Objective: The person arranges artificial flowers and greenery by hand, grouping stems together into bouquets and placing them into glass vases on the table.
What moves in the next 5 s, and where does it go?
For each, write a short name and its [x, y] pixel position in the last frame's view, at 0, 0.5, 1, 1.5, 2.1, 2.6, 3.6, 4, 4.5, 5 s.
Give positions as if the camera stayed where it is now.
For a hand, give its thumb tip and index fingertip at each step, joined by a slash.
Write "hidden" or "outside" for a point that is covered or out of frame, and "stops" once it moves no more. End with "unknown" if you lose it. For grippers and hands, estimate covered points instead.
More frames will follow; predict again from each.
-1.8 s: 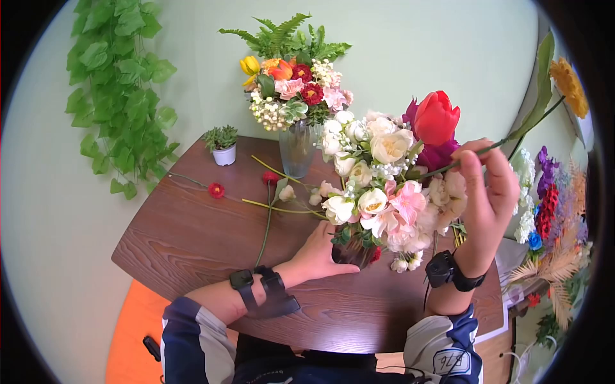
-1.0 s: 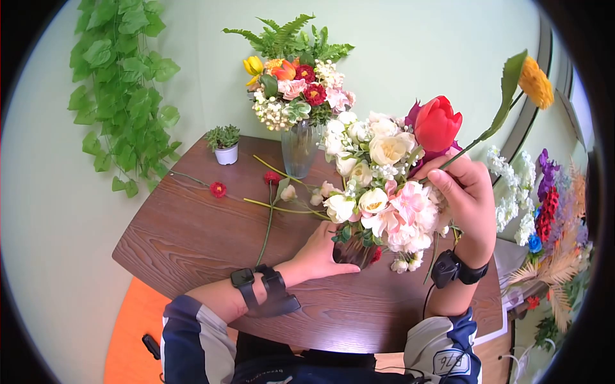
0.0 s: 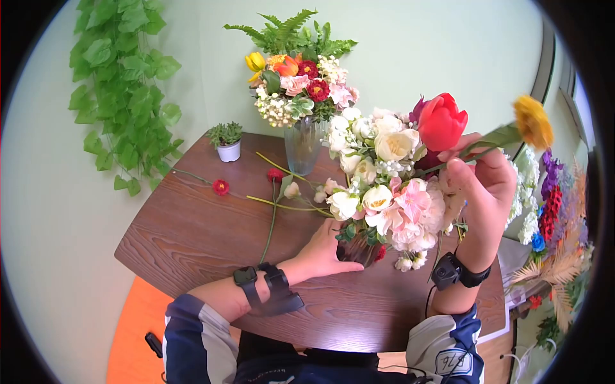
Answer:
dark glass vase with mixed bouquet: [384, 195] [383, 197] [381, 195] [384, 193] [358, 186] [344, 172] [347, 181] [343, 180] [352, 180] [340, 167]
yellow flower with leafy stem: [495, 139] [469, 150] [444, 154] [423, 170] [407, 163] [362, 132] [356, 130] [342, 126] [363, 129] [342, 119]
left hand: [358, 267]/[345, 218] [360, 268]/[345, 214] [361, 268]/[347, 215] [359, 268]/[352, 218] [348, 264]/[343, 222] [328, 240]/[321, 213] [331, 254]/[330, 215] [321, 253]/[325, 216] [348, 258]/[343, 215] [339, 248]/[330, 201]
right hand: [450, 158]/[454, 145] [440, 168]/[449, 143] [452, 160]/[461, 150] [471, 201]/[473, 194] [501, 178]/[498, 182] [483, 170]/[483, 178] [469, 167]/[471, 174] [461, 170]/[463, 177] [455, 171]/[458, 175] [469, 168]/[471, 173]

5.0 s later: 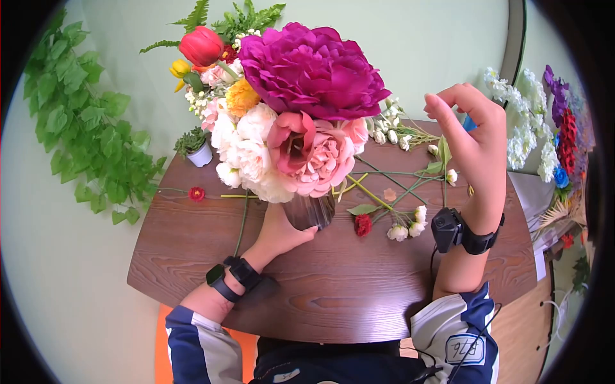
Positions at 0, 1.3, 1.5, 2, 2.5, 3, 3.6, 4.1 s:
dark glass vase with mixed bouquet: [292, 142] [285, 131] [284, 130] [286, 130] [289, 130] [290, 129] [291, 130] [295, 128]
red flower with leafy stem: [370, 219] [342, 182] [345, 169] [437, 106] [430, 111] [427, 125] [407, 120] [398, 119]
white blossom sprig: [400, 220] hidden hidden [412, 207] [408, 200] stops
right hand: [433, 99]/[441, 105] [350, 184]/[348, 181] [346, 167]/[345, 158] [455, 86]/[466, 69] [441, 90]/[454, 71] [420, 87]/[422, 75] [387, 156]/[400, 156] [395, 172]/[392, 167]

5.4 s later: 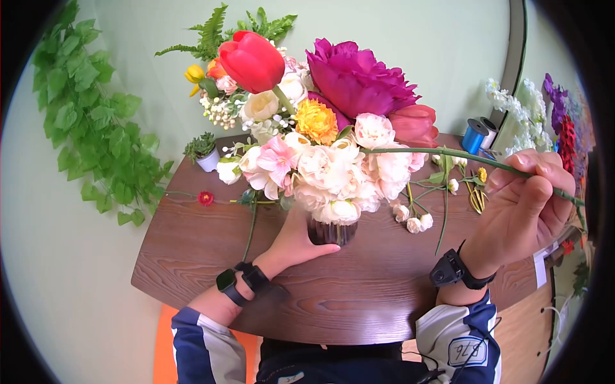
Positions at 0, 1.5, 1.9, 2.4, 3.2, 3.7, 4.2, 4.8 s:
dark glass vase with mixed bouquet: [327, 158] [341, 158] [354, 163] stops
yellow flower with leafy stem: [316, 121] [351, 129] [372, 131] stops
red flower with leafy stem: [529, 175] [518, 131] [509, 110] [474, 105] [477, 87] [493, 100] [491, 89] [465, 83]
left hand: [334, 248]/[317, 199] [342, 257]/[327, 204] [341, 256]/[326, 214] [341, 257]/[329, 214] [337, 257]/[326, 222] [338, 256]/[329, 217] [341, 255]/[328, 229] [341, 256]/[336, 222]
right hand: [547, 188]/[540, 162] [464, 134]/[458, 120] [475, 120]/[461, 93] [438, 133]/[423, 109] [423, 145]/[422, 122] [432, 138]/[432, 131] [439, 119]/[433, 125] [424, 130]/[425, 133]

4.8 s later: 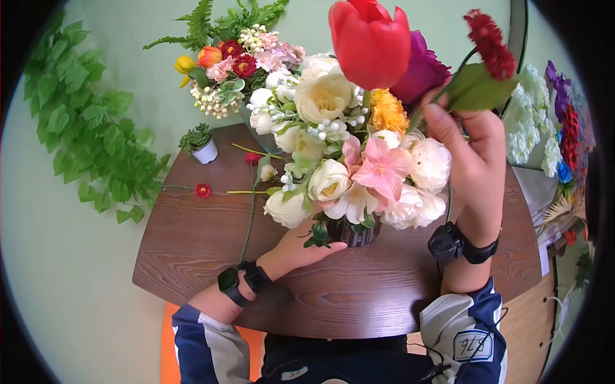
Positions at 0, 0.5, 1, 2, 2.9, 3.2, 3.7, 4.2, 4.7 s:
yellow flower with leafy stem: [387, 111] [387, 111] [387, 111] [387, 111] [387, 111] [375, 105] [328, 95] [333, 94] [333, 94]
red flower with leafy stem: [473, 62] [459, 91] [431, 119] [413, 129] [414, 123] [408, 128] [349, 132] [358, 130] [358, 130]
left hand: [343, 246]/[337, 211] [344, 248]/[331, 208] [345, 249]/[335, 209] [340, 248]/[325, 216] [338, 243]/[324, 193] [332, 239]/[318, 196] [311, 215]/[301, 208] [317, 213]/[309, 203] [317, 217]/[309, 193]
right hand: [430, 112]/[432, 115] [415, 132]/[421, 109] [426, 151]/[426, 116] [425, 163]/[426, 138] [462, 69]/[432, 78] [466, 76]/[431, 94] [479, 80]/[455, 102] [374, 104]/[372, 100] [361, 99]/[358, 92]

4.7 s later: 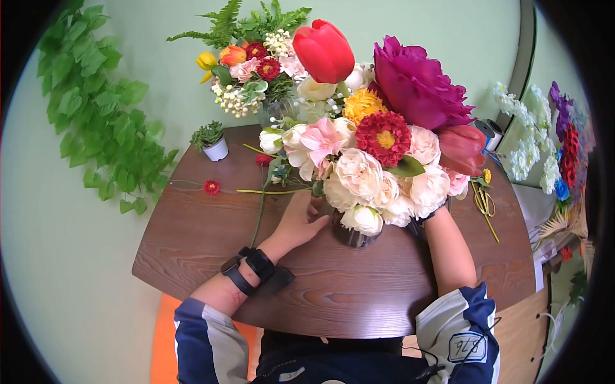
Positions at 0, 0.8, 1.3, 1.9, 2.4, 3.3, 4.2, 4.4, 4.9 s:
red flower with leafy stem: hidden hidden [399, 36] [493, 55] hidden hidden hidden hidden hidden
red flower with leafy stem: [263, 186] [263, 186] [263, 186] [263, 186] [263, 186] [263, 186] [259, 173] [258, 177] [222, 203]
white blossom sprig: [282, 178] [282, 178] [282, 178] [282, 178] hidden hidden [287, 214] [298, 221] [296, 230]
left hand: [325, 220]/[319, 197] [316, 212]/[306, 196] [314, 209]/[304, 193] [313, 206]/[303, 190] [317, 212]/[312, 193] [304, 212]/[299, 203] [281, 180]/[278, 184] [287, 192]/[279, 201] [306, 205]/[302, 198]
right hand: [378, 111]/[375, 104] [400, 111]/[398, 102] [428, 109]/[428, 96] [446, 107]/[453, 88] [432, 123]/[430, 109] [414, 132]/[403, 119] [452, 160]/[441, 141] unknown

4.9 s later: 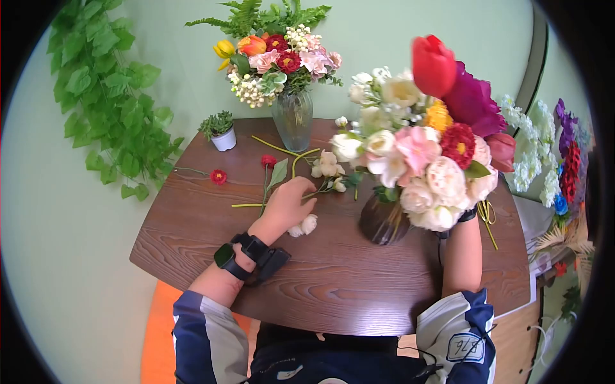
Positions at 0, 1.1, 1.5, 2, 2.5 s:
dark glass vase with mixed bouquet: hidden [389, 148] [348, 139] [336, 139] [334, 139]
yellow flower with leafy stem: hidden [385, 105] [306, 84] [282, 85] [280, 85]
red flower with leafy stem: hidden [408, 131] [303, 112] [280, 109] [279, 108]
white blossom sprig: [304, 224] [324, 227] stops
left hand: [315, 200]/[311, 192] [304, 179]/[301, 182] [299, 187]/[298, 172] [298, 191]/[304, 180] [304, 192]/[307, 179]

